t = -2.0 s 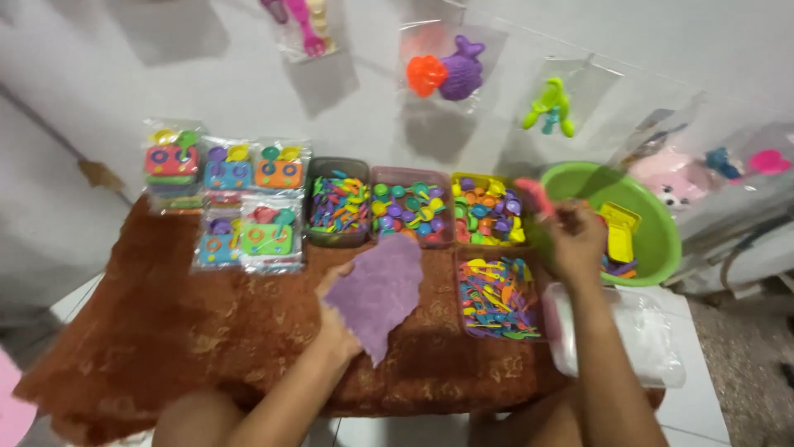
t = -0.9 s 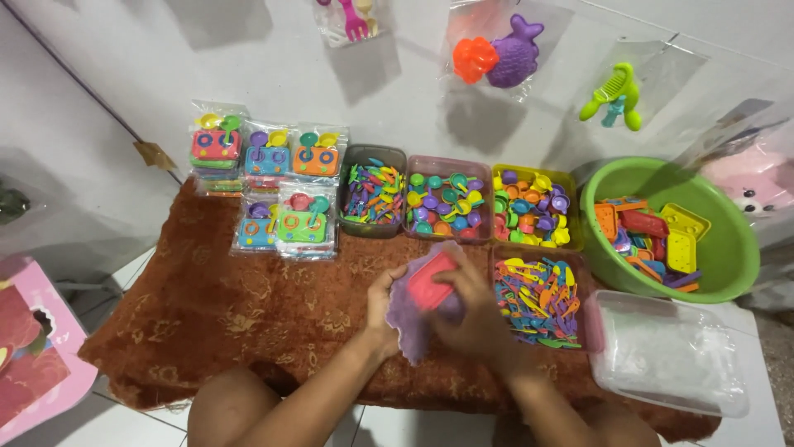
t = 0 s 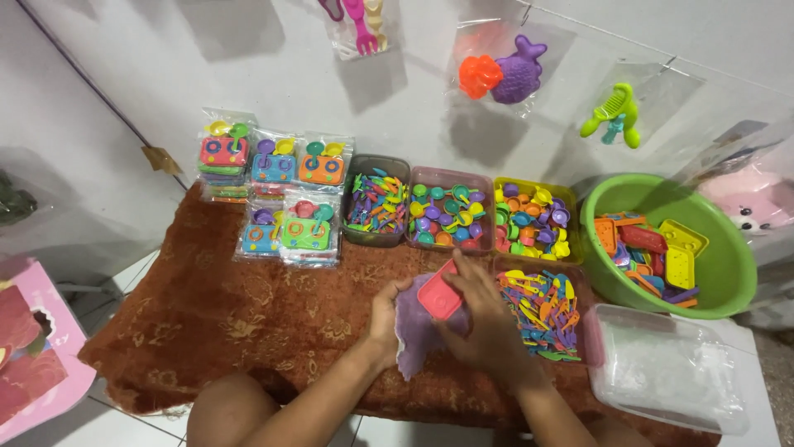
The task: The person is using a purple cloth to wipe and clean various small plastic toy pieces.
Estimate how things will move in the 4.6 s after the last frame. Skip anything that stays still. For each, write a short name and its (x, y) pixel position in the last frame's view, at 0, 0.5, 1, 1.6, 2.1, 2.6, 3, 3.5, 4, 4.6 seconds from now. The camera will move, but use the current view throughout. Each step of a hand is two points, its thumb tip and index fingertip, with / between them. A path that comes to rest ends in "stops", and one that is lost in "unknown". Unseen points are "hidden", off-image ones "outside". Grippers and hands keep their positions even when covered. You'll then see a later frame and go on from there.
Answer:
purple cloth: (416, 325) (410, 318) (410, 319) (413, 306) (417, 311) (412, 313) (414, 309) (425, 317) (421, 279) (472, 279)
left hand: (403, 281)/(429, 285) (397, 278)/(414, 281) (413, 273)/(425, 287) (407, 275)/(426, 279) (405, 280)/(422, 279) (397, 280)/(416, 279) (399, 278)/(418, 282) (421, 282)/(421, 291) (440, 291)/(428, 281) (458, 321)/(449, 275)
right hand: (442, 318)/(449, 271) (439, 328)/(445, 273) (434, 333)/(436, 279) (442, 329)/(443, 275) (439, 313)/(445, 279) (423, 319)/(435, 283) (425, 312)/(444, 288) (420, 313)/(433, 281) (445, 292)/(445, 287) (455, 277)/(468, 295)

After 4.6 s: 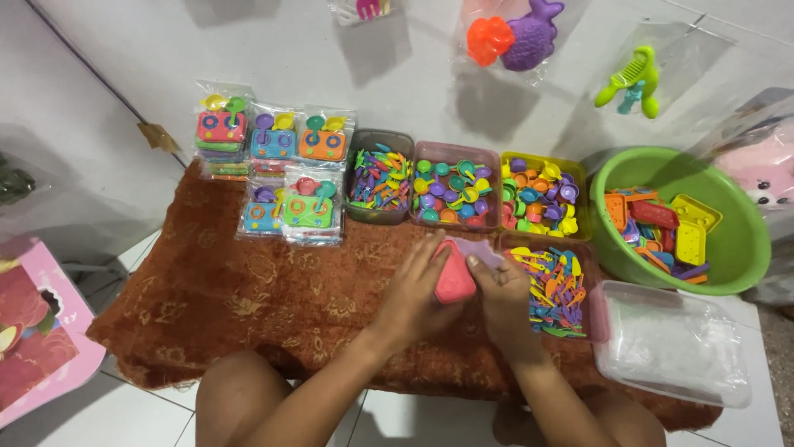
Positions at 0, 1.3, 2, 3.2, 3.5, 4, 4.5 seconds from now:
purple cloth: (478, 255) (456, 256) (439, 249) (428, 247) (433, 245) (445, 246) (433, 250)
pink toy stove: (453, 274) (438, 267) (423, 259) (402, 243) (399, 246) (416, 261) (409, 256)
left hand: (462, 297)/(453, 250) (426, 253)/(440, 253) (427, 245)/(419, 243) (380, 225)/(406, 242) (367, 228)/(399, 236) (390, 245)/(414, 240) (394, 243)/(420, 243)
right hand: (460, 252)/(473, 271) (453, 270)/(455, 300) (444, 282)/(435, 261) (428, 290)/(424, 267) (428, 288)/(425, 266) (445, 274)/(435, 254) (436, 286)/(425, 266)

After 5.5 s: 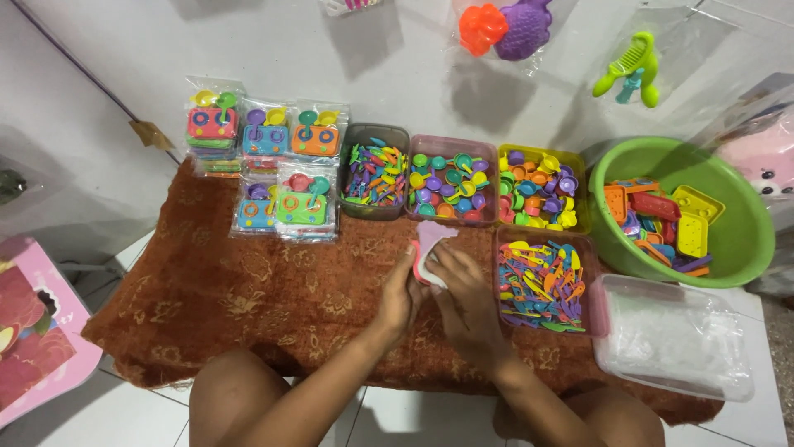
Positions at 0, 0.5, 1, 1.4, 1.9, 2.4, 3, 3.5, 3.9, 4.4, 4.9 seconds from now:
purple cloth: (431, 246) (427, 251) (428, 252) (438, 254) (434, 246) (464, 262) (440, 253) (425, 243) (425, 243) (429, 240) (432, 240)
pink toy stove: (417, 261) (406, 251) (414, 258) (422, 255) (414, 251) (421, 257) (429, 269) (438, 278) (422, 270) (423, 271) (418, 266)
left hand: (412, 244)/(434, 243) (387, 236)/(417, 238) (401, 240)/(432, 242) (410, 240)/(431, 246) (395, 236)/(420, 239) (393, 243)/(419, 237) (418, 257)/(434, 258) (438, 273)/(442, 255) (412, 255)/(427, 252) (415, 272)/(431, 246) (395, 265)/(417, 243)
right hand: (436, 285)/(423, 261) (432, 286)/(420, 264) (439, 280)/(425, 254) (433, 281)/(434, 253) (444, 270)/(442, 265) (478, 249)/(476, 251) (451, 271)/(444, 256) (451, 270)/(433, 245) (446, 277)/(427, 249) (451, 271)/(433, 242) (453, 269)/(437, 239)

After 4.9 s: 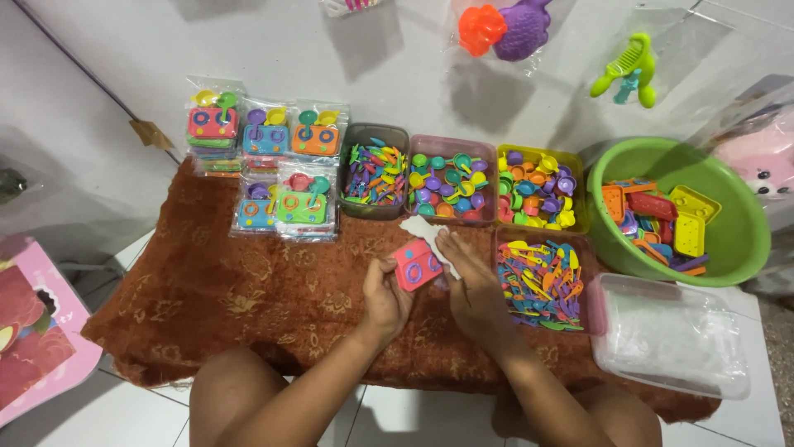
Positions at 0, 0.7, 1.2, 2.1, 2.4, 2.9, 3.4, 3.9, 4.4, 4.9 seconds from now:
purple cloth: (429, 238) (416, 246) (418, 244) (409, 254) (410, 249) (423, 242) (417, 245) (422, 245) (424, 241) (424, 253)
pink toy stove: (416, 264) (422, 282) (410, 270) (390, 248) (386, 251) (409, 260) (406, 268) (416, 274) (421, 275) (410, 266)
left hand: (393, 263)/(415, 242) (421, 268)/(422, 271) (424, 252)/(425, 251) (375, 230)/(400, 240) (364, 230)/(395, 233) (381, 244)/(403, 242) (390, 250)/(407, 246) (404, 252)/(415, 257) (411, 255)/(425, 249) (396, 252)/(417, 246)
right hand: (450, 267)/(434, 237) (435, 282)/(415, 253) (440, 276)/(427, 245) (439, 291)/(414, 252) (439, 290)/(417, 250) (440, 277)/(430, 244) (431, 283)/(420, 249) (432, 283)/(421, 249) (435, 283)/(423, 245) (435, 283)/(419, 262)

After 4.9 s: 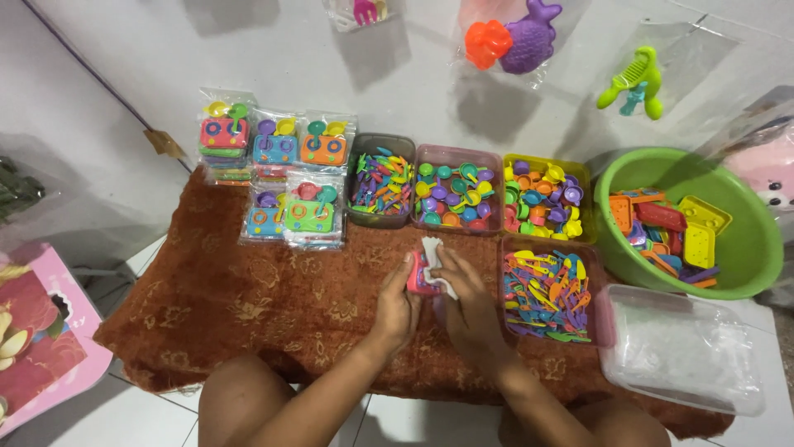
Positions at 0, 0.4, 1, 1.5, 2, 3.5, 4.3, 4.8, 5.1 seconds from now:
purple cloth: (434, 263) (426, 258) (414, 270) (424, 262) (432, 273) (414, 267) (432, 270) (441, 267) (462, 280)
pink toy stove: (419, 276) (418, 285) (415, 280) (411, 277) (411, 268) hidden (410, 256) (424, 269) (437, 275)
left hand: (406, 261)/(426, 256) (409, 264)/(429, 258) (396, 270)/(419, 259) (391, 255)/(419, 251) (380, 251)/(413, 244) (389, 262)/(418, 255) (385, 251)/(404, 254) (408, 260)/(421, 261) (418, 252)/(432, 256)
right hand: (444, 294)/(429, 272) (438, 297)/(421, 270) (430, 313)/(410, 285) (437, 307)/(422, 275) (446, 304)/(427, 265) (428, 312)/(410, 281) (439, 304)/(430, 259) (446, 302)/(436, 254) (469, 266)/(463, 245)

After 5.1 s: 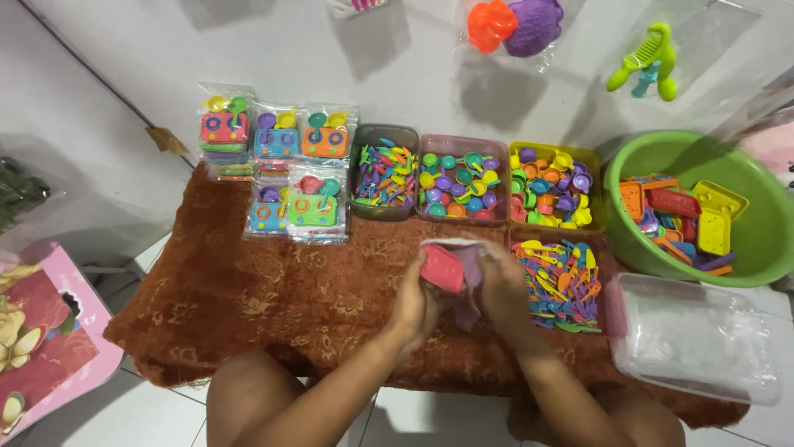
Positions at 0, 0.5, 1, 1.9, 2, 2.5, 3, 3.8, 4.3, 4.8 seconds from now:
purple cloth: (469, 273) (440, 245) (441, 252) (432, 274) (435, 270) (428, 285) (447, 306) (432, 291) (434, 291) (455, 297)
pink toy stove: (443, 268) (431, 264) (427, 260) (419, 256) (420, 258) (428, 252) (419, 260) (436, 266) stops
left hand: (423, 246)/(438, 249) (419, 247)/(440, 256) (417, 246)/(439, 250) (400, 263)/(417, 226) (400, 263)/(419, 226) (405, 264)/(424, 228) (400, 262)/(421, 232) (417, 271)/(440, 244) (420, 274)/(443, 249) (420, 268)/(441, 240)
right hand: (476, 259)/(470, 238) (451, 281)/(440, 251) (449, 282)/(439, 254) (436, 305)/(418, 280) (438, 307)/(422, 276) (442, 310)/(426, 288) (456, 294)/(446, 273) (443, 297)/(421, 272) (439, 296)/(421, 275) (471, 267)/(470, 262)

